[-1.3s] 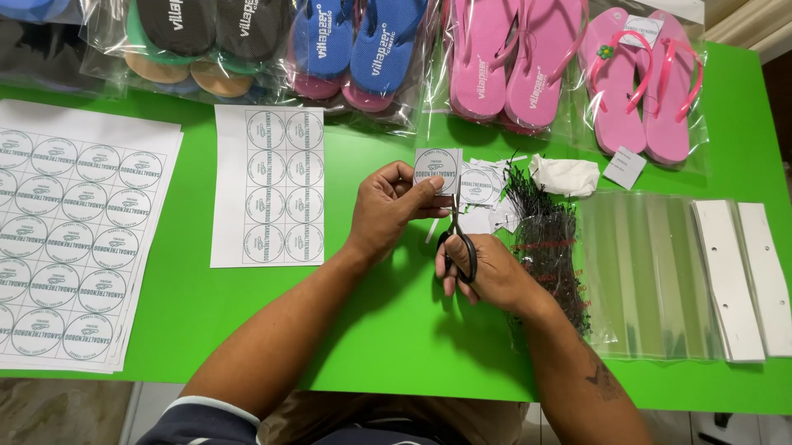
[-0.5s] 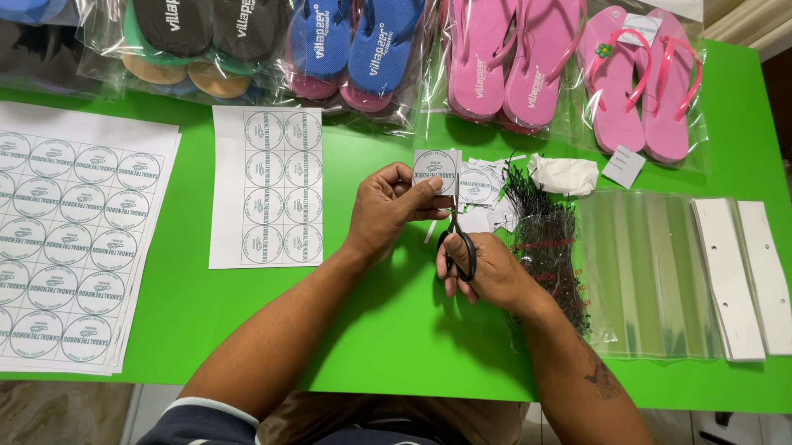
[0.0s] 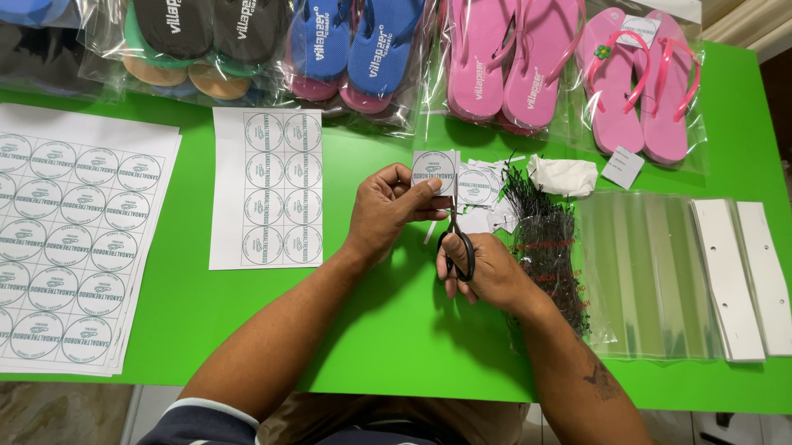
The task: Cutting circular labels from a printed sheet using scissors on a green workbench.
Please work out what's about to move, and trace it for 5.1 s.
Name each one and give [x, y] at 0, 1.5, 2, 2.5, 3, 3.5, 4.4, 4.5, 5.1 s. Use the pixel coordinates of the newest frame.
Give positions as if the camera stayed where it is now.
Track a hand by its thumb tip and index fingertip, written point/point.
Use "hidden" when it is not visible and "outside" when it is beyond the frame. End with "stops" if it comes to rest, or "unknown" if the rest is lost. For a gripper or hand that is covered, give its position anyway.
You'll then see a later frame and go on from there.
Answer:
small square paper label: [434, 174] [419, 180] [426, 187] [424, 187] [424, 188] [422, 188] [430, 198] stops
right hand: [446, 231]/[441, 278] [429, 240]/[439, 284] [438, 235]/[437, 279] stops

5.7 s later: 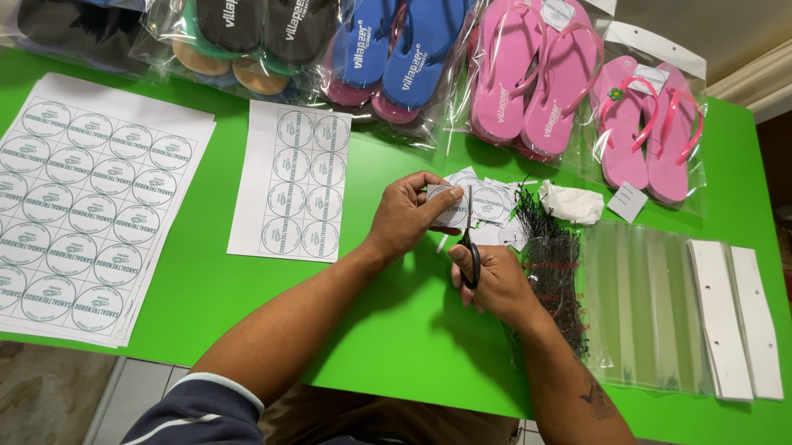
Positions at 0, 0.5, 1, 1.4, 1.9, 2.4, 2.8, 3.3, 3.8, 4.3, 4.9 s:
black-handled scissors: [468, 241] [468, 241] [466, 241] [481, 232] [554, 243] [590, 229] [571, 219] [536, 217] [541, 229] [481, 243] [485, 244]
small square paper label: [448, 206] [448, 206] [446, 206] [437, 197] [461, 223] [526, 193] [498, 200] [491, 200] stops
paper sheet with eight circular labels: [291, 180] [291, 180] [291, 180] [291, 180] [291, 180] [291, 180] [291, 180] [291, 180] [291, 180] [291, 182] [350, 225]
left hand: [461, 192]/[456, 193] [460, 192]/[455, 192] [461, 193]/[455, 193] [451, 181]/[445, 186] [477, 215]/[471, 210] [478, 220]/[468, 191] [492, 270]/[492, 216] [487, 271]/[482, 220] [462, 222]/[480, 200] [258, 136]/[243, 115] [332, 163]/[336, 152]
right hand: [452, 242]/[456, 287] [451, 242]/[457, 287] [449, 243]/[456, 289] [464, 239]/[452, 269] [486, 224]/[527, 212] [543, 199]/[575, 203] [521, 200]/[548, 198] [491, 207]/[514, 204] [501, 212]/[506, 207] [436, 251]/[454, 232] [446, 243]/[453, 231]

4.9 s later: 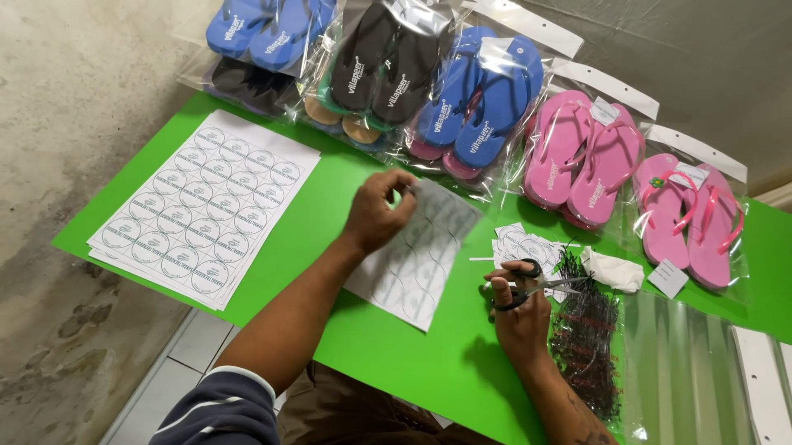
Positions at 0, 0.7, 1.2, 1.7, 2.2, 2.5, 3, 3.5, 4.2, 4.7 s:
black-handled scissors: [530, 284] [557, 285] [605, 293] [612, 292] [615, 288] [600, 256] [528, 273] [510, 283] [515, 280] [516, 278]
paper sheet with eight circular labels: [413, 252] [446, 278] [499, 229] [509, 210] [511, 208] [506, 201] [455, 168] [480, 179] [494, 197] [496, 197]
left hand: [410, 199]/[415, 191] [456, 229]/[461, 224] [429, 202]/[453, 217] [438, 203]/[457, 216] [519, 241]/[514, 245] [517, 240]/[512, 244] [483, 208]/[479, 213] [505, 219]/[500, 216] [508, 240]/[507, 242] [508, 244]/[507, 242]
right hand: [495, 277]/[502, 271] [511, 270]/[536, 268] [565, 265]/[588, 268] [567, 266]/[588, 266] [570, 264]/[593, 260] [561, 246]/[587, 238] [507, 281]/[502, 289] [498, 288]/[495, 313] [507, 281]/[501, 312] [508, 277]/[498, 312]

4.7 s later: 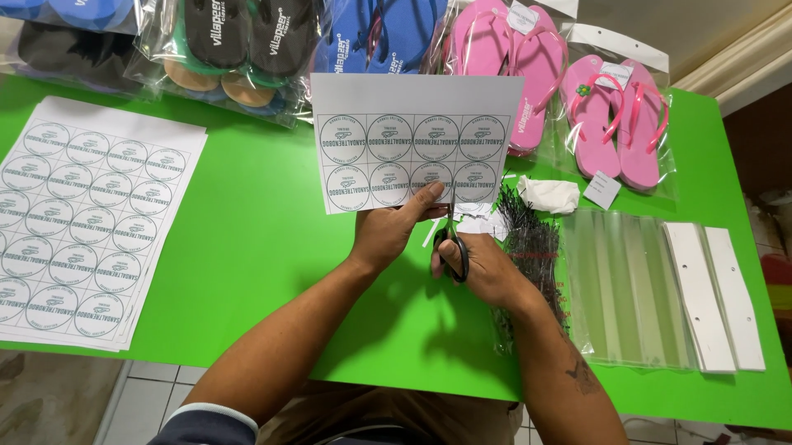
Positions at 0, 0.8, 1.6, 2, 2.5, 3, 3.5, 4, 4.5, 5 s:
paper sheet with eight circular labels: [416, 142] [410, 141] [405, 138] [403, 139] [402, 142] [419, 148] [415, 149] [414, 148] [413, 148] [429, 153]
left hand: [434, 196]/[436, 192] [433, 192]/[434, 184] [431, 190]/[430, 183] [433, 188]/[430, 183] [437, 183]/[435, 183] [443, 203]/[440, 195] [441, 204]/[438, 192] [440, 204]/[437, 193] [439, 203]/[434, 191] [453, 196]/[440, 205]

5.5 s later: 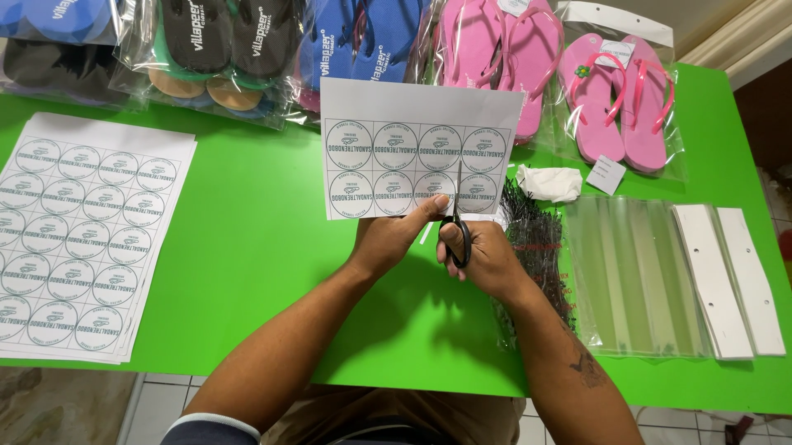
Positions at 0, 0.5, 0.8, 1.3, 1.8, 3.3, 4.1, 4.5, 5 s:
black-handled scissors: [457, 219] [455, 217] [455, 217] [455, 218] [462, 216] [461, 216] [451, 228] [459, 220] [473, 214]
paper sheet with eight circular labels: [420, 152] [417, 152] [416, 152] [414, 152] [422, 158] [422, 158] [401, 144] [420, 153] [436, 164]
left hand: [449, 187]/[437, 202] [448, 191]/[437, 207] [448, 187]/[437, 197] [441, 202]/[430, 185] [453, 203]/[439, 180] [445, 206]/[432, 179] [431, 173]/[428, 191] [452, 185]/[438, 194] [464, 201]/[449, 190]
right hand: [444, 221]/[440, 262] [441, 221]/[441, 262] [440, 220]/[442, 261] [438, 222]/[441, 262] [448, 216]/[447, 261] [442, 218]/[445, 259] [439, 231]/[438, 266] [450, 221]/[447, 263] [458, 213]/[460, 262]

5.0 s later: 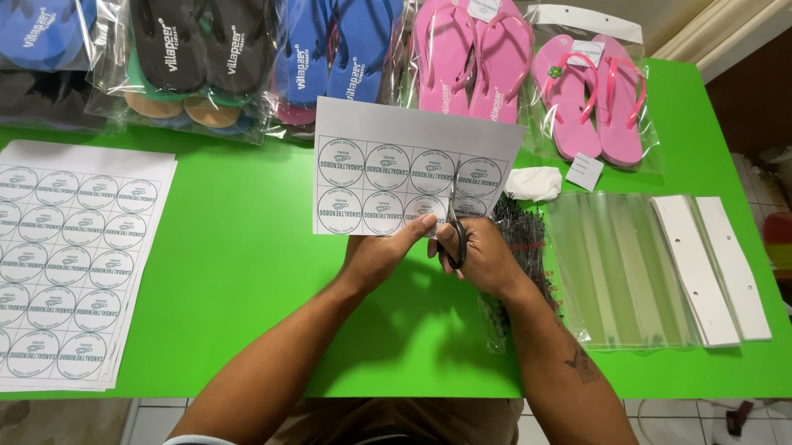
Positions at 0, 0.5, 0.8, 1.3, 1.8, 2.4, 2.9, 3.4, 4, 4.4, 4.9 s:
left hand: [441, 205]/[428, 195] [439, 218]/[427, 194] [438, 221]/[421, 190] [436, 219]/[417, 184] [434, 218]/[417, 183] [432, 214]/[417, 184] [436, 216]/[415, 184] [451, 217]/[434, 190] [439, 223]/[430, 203] [439, 222]/[432, 202] [442, 222]/[427, 197]

